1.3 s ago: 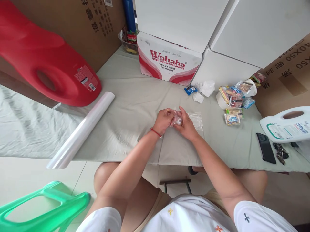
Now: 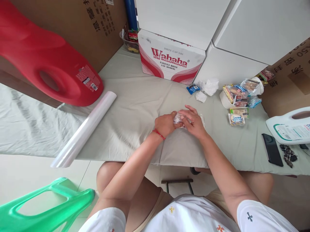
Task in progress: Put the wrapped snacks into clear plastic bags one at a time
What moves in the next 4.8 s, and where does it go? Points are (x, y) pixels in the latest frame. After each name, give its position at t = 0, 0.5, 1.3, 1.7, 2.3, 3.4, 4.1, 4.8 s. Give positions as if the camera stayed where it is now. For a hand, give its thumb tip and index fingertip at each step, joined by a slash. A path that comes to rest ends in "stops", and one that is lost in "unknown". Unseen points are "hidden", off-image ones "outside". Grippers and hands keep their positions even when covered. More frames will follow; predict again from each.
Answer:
pink wrapped snack: (178, 119) (180, 121) (181, 121) (178, 121) (181, 119) (179, 118) (188, 137) (187, 134)
clear plastic wrap: (182, 119) (185, 121) (190, 120) (180, 119) (183, 118) (181, 119) (189, 136) (187, 133)
left hand: (183, 124)/(176, 114) (184, 127)/(186, 115) (185, 126)/(185, 116) (180, 125)/(182, 116) (181, 115)/(187, 115) (183, 126)/(175, 115) (192, 147)/(190, 142) (190, 146)/(191, 142)
right hand: (182, 116)/(177, 112) (194, 113)/(194, 106) (201, 111)/(204, 115) (180, 114)/(179, 117) (173, 128)/(171, 121) (180, 144)/(174, 142) (192, 147)/(180, 130) (192, 136)/(184, 134)

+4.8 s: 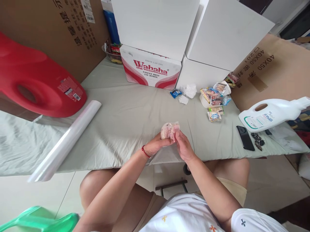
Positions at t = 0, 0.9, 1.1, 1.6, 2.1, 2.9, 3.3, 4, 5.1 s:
pink wrapped snack: (170, 131) (173, 128) (180, 132) (217, 100) (223, 81) stops
clear plastic wrap: (170, 130) (172, 127) (180, 132) (217, 100) (223, 81) stops
clear plastic wrap: (183, 100) (183, 100) (183, 100) (183, 100) (183, 100) (183, 100) (183, 100) (183, 99) (166, 120)
left hand: (174, 142)/(176, 138) (172, 133)/(165, 140) (173, 136)/(165, 143) (171, 135)/(163, 142) (171, 135)/(164, 142) (168, 134)/(170, 138) (156, 135)/(162, 136) (155, 133)/(159, 135) (161, 124)/(161, 128)
right hand: (174, 132)/(168, 132) (177, 132)/(173, 134) (184, 135)/(182, 136) (222, 103)/(220, 106) (225, 78)/(224, 79) (209, 119)/(207, 116) (200, 115)/(197, 114) (181, 100)/(182, 102) (174, 118)/(174, 118)

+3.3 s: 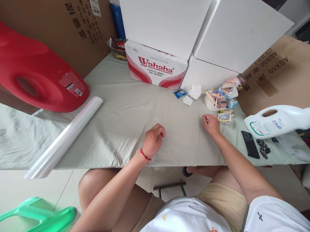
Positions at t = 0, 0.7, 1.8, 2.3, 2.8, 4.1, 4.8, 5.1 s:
clear plastic wrap: (187, 101) (187, 100) (168, 121) (172, 129) (171, 127) (168, 125) (174, 125) (172, 122)
left hand: (158, 136)/(164, 138) (157, 135)/(161, 137) (163, 125)/(163, 129) (161, 117)/(165, 127) (167, 125)/(163, 132) (170, 125)/(167, 132) (168, 125)/(166, 130) (172, 129)/(168, 132)
right hand: (204, 117)/(201, 117) (185, 101)/(186, 103) (177, 119)/(177, 120) (181, 117)/(181, 119) (180, 117)/(180, 116) (170, 126)/(171, 128) (177, 124)/(178, 125) (173, 128)/(174, 129)

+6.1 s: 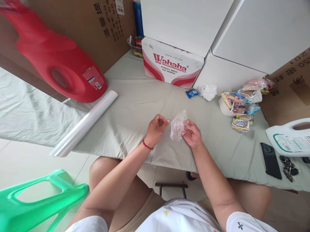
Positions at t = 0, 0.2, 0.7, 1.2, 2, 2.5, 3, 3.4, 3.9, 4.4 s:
clear plastic wrap: (178, 126) (177, 123) (174, 119) (176, 121) (174, 119) (170, 116) (173, 132) (176, 132) (173, 125) (173, 124)
left hand: (171, 121)/(167, 124) (179, 128)/(173, 130) (162, 114)/(160, 121) (176, 127)/(173, 124) (164, 116)/(164, 120) (152, 114)/(149, 115) (165, 129)/(165, 125) (176, 136)/(176, 126) (159, 115)/(158, 123) (150, 106)/(150, 116)
right hand: (185, 126)/(186, 127) (181, 128)/(183, 129) (189, 125)/(190, 125) (182, 126)/(183, 128) (182, 124)/(185, 123) (189, 120)/(189, 121) (190, 117)/(182, 119) (182, 121)/(182, 124) (187, 120)/(189, 122) (199, 117)/(198, 120)

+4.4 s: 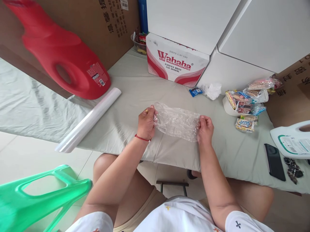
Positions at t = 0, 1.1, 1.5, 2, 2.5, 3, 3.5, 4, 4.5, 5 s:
clear plastic wrap: (177, 122) (184, 126) (185, 134) (179, 132) (179, 131) (180, 130) (184, 127) (187, 138) stops
left hand: (154, 104)/(154, 114) (164, 121)/(159, 116) (163, 115)/(153, 114) (171, 116)/(169, 127) (175, 122)/(170, 129) (163, 118)/(162, 122) (162, 118)/(160, 123) (161, 118)/(159, 122) (166, 122)/(164, 127) (167, 123)/(164, 127)
right hand: (203, 116)/(202, 119) (201, 133)/(202, 135) (202, 133)/(204, 135) (190, 131)/(193, 133) (188, 132)/(191, 133) (202, 130)/(203, 131) (210, 135)/(212, 135) (217, 138)/(218, 138) (219, 142)/(221, 145) (193, 162)/(191, 155)

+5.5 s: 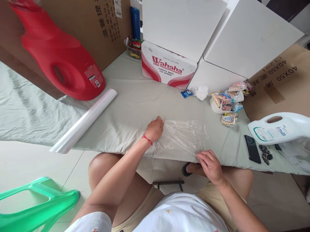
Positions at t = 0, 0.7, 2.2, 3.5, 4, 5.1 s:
clear plastic wrap: (184, 137) (181, 139) (176, 123) stops
small blue snack packet: (186, 93) (186, 93) (186, 93) (184, 93) (191, 100) (172, 121)
left hand: (162, 121)/(162, 125) (164, 123)/(163, 125) (158, 125)/(162, 116) (168, 120)/(164, 111) stops
right hand: (199, 158)/(193, 157) (189, 126)/(185, 123) (166, 131)/(161, 129) (186, 98)/(184, 93) (192, 104)/(191, 98) (173, 125)/(168, 117)

